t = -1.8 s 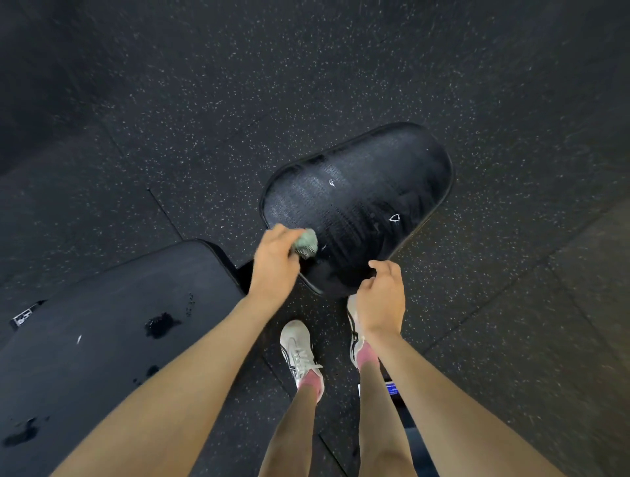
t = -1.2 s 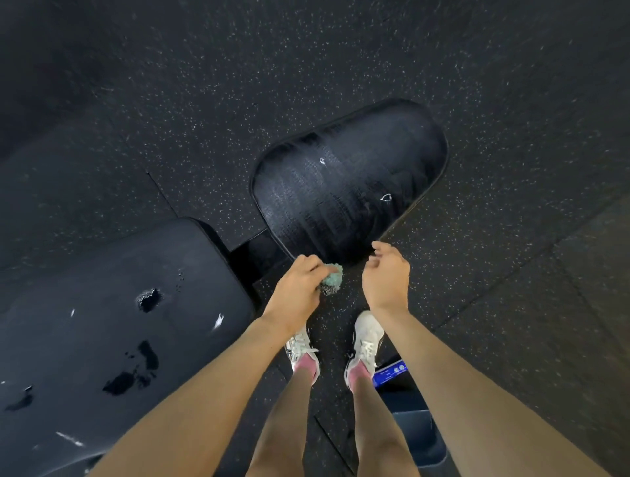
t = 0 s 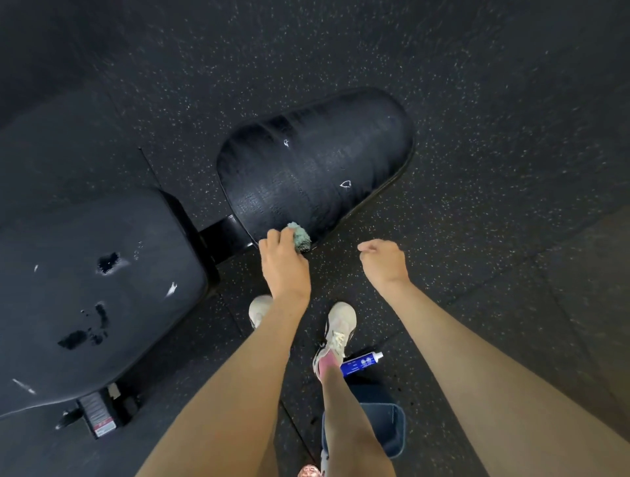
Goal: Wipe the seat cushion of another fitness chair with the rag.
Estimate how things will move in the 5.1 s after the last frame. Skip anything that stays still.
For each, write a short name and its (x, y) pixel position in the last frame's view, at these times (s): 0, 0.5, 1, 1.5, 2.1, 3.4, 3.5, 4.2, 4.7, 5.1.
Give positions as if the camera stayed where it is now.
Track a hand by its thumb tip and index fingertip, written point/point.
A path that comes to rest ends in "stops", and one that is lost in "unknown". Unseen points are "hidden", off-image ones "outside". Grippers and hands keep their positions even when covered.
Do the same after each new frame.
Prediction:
green rag: (298, 237) (297, 203) (291, 182) (293, 144) (280, 133) (268, 193) (249, 175) (328, 178) (350, 197) (333, 186)
left hand: (288, 258)/(289, 236) (284, 216)/(287, 194) (273, 189)/(287, 170) (268, 148)/(287, 133) (255, 137)/(279, 128) (251, 205)/(269, 189) (233, 188)/(246, 169) (308, 182)/(327, 166) (334, 191)/(352, 187) (310, 180)/(337, 178)
right hand: (373, 254)/(359, 246) (362, 244)/(349, 238) (342, 215)/(366, 200) (314, 184)/(346, 146) (316, 181)/(341, 131) (309, 228)/(330, 184) (314, 230)/(340, 189) (347, 221)/(363, 188) (377, 217)/(384, 179) (375, 215)/(381, 180)

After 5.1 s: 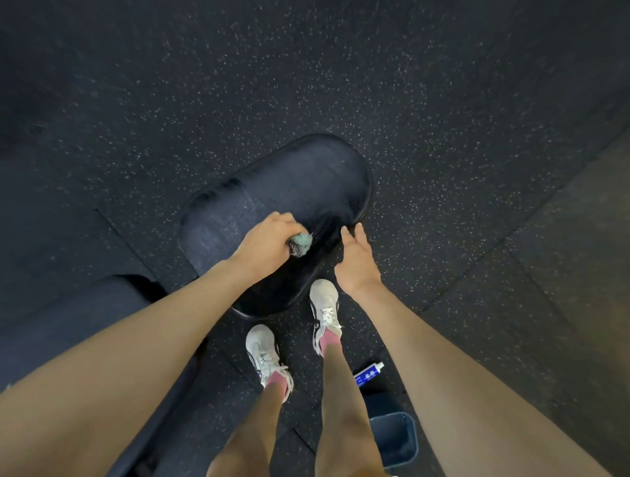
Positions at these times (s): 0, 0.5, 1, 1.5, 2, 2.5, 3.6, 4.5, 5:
green rag: (300, 243) (298, 270) (333, 159) (362, 179) (320, 140) (366, 210) (285, 290) (276, 237) (301, 236)
left hand: (277, 243)/(304, 234) (281, 264)/(304, 260) (316, 162)/(324, 148) (347, 180)/(353, 165) (307, 148)/(310, 136) (350, 212)/(362, 200) (270, 282)/(293, 277) (254, 242)/(266, 230) (280, 239)/(300, 221)
right hand: (347, 263)/(347, 225) (350, 256)/(349, 226) (358, 210)/(363, 172) (376, 204)/(381, 174) (376, 215)/(373, 191) (374, 230)/(363, 215) (298, 297)/(336, 249) (288, 276)/(343, 232) (298, 284)/(344, 244)

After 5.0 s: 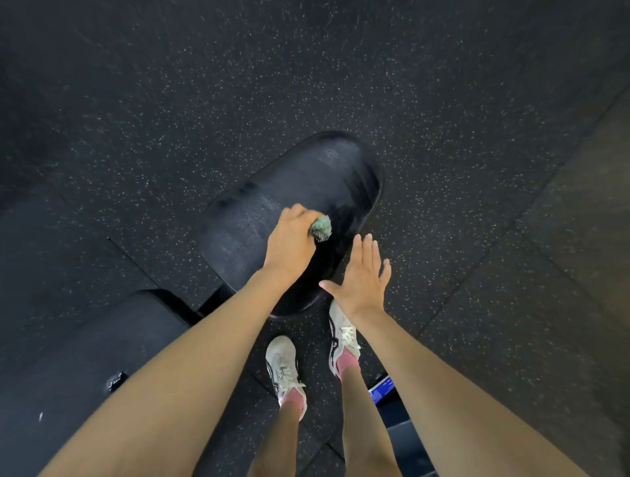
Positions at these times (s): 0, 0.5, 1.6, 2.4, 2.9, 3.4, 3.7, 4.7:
green rag: (321, 228) (323, 265) (286, 261) (293, 312) (278, 284) (339, 249) (358, 268) (371, 250)
left hand: (300, 234)/(318, 214) (307, 259)/(324, 250) (268, 258)/(278, 254) (267, 320)/(294, 300) (263, 301)/(271, 274) (315, 259)/(334, 242) (346, 267)/(360, 250) (351, 252)/(358, 236)
right hand: (323, 277)/(363, 232) (328, 284)/(366, 237) (313, 267)/(332, 220) (319, 296)/(329, 248) (322, 314)/(336, 271) (346, 310)/(354, 274) (368, 304)/(368, 279) (353, 300)/(351, 269)

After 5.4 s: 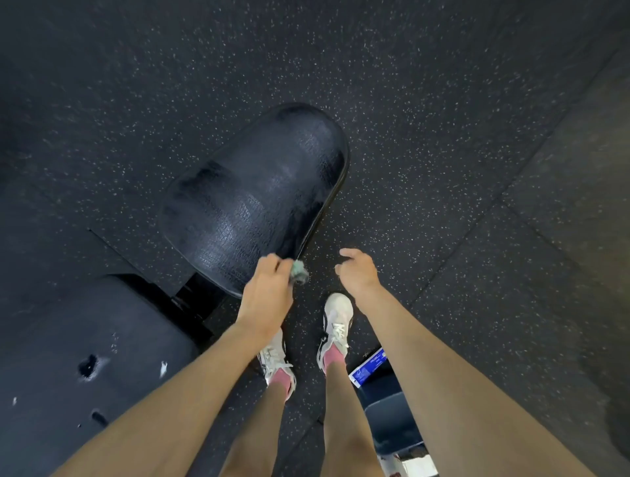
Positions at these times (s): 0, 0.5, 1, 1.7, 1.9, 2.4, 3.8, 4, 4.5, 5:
green rag: (298, 272) (283, 285) (260, 220) (203, 152) (258, 136) (281, 144) (353, 193) (343, 202) (342, 194) (336, 204)
left hand: (284, 282)/(289, 265) (253, 312)/(273, 282) (240, 227)/(245, 206) (196, 167)/(190, 157) (252, 147)/(248, 135) (275, 159)/(267, 143) (354, 200)/(355, 199) (346, 206)/(339, 209) (335, 212)/(336, 195) (337, 215)/(332, 211)
right hand: (342, 270)/(341, 252) (325, 256)/(312, 245) (333, 226)/(319, 219) (280, 136)/(280, 104) (289, 127)/(287, 96) (327, 119)/(329, 109) (328, 147)/(320, 145) (331, 149)/(321, 145) (339, 151)/(329, 158) (344, 178)/(339, 182)

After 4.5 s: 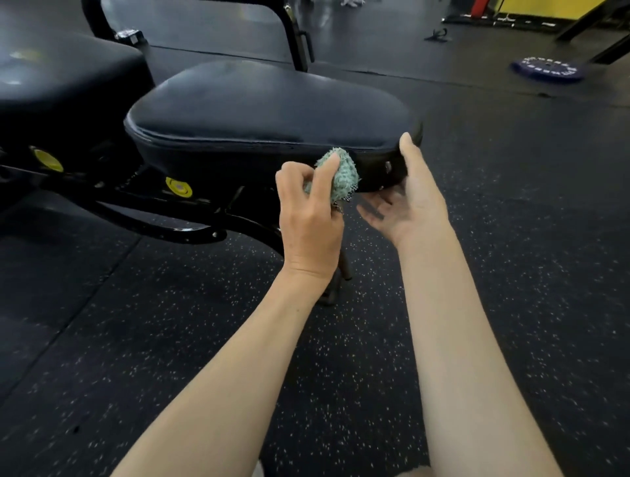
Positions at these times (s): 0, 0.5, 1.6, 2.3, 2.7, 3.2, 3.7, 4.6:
green rag: (339, 177) (319, 169) (215, 169) (111, 147) (130, 150) (94, 143) (180, 177) (249, 172)
left hand: (311, 194)/(329, 154) (307, 200)/(302, 157) (205, 199)/(201, 153) (114, 178)/(103, 143) (129, 175)/(127, 145) (108, 174)/(94, 137) (171, 209)/(174, 170) (228, 192)/(242, 152)
right hand: (393, 139)/(378, 160) (359, 142)/(352, 159) (277, 183)/(294, 135) (193, 178)/(201, 115) (217, 180)/(198, 118) (224, 165)/(201, 120) (215, 148)/(199, 116) (307, 185)/(304, 134)

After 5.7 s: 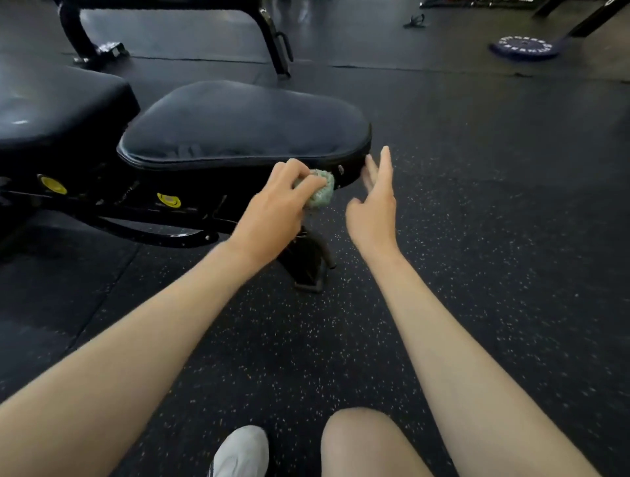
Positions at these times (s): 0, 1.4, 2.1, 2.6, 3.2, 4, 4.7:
green rag: (319, 189) (345, 157) (328, 225) (345, 174) (369, 200) (331, 216) (380, 146)
left hand: (294, 203)/(315, 179) (338, 180)/(339, 184) (326, 218)/(327, 208) (341, 187)/(340, 191) (355, 204)/(363, 185) (311, 163)/(299, 123) (311, 162)/(299, 122)
right hand: (356, 210)/(389, 150) (350, 218)/(371, 175) (360, 217)/(381, 173) (353, 220)/(378, 174) (374, 186)/(345, 200) (348, 223)/(338, 202) (384, 174)/(379, 139)

